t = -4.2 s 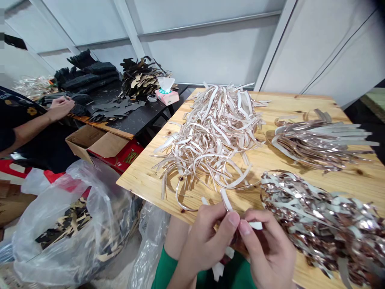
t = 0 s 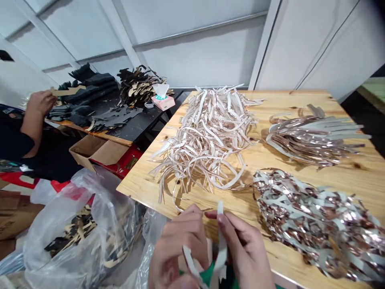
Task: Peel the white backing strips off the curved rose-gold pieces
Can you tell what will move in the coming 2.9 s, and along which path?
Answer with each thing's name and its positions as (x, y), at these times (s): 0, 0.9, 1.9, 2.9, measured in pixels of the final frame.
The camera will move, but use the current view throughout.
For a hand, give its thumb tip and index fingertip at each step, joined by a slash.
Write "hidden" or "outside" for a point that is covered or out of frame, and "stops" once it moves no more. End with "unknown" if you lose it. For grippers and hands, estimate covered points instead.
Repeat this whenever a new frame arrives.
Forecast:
curved rose-gold strip with white backing: (221, 245) (184, 235) (197, 244) (199, 255)
right hand: (217, 213)/(204, 222) (212, 215)/(202, 200) (216, 225)/(209, 208) (216, 215)/(211, 220)

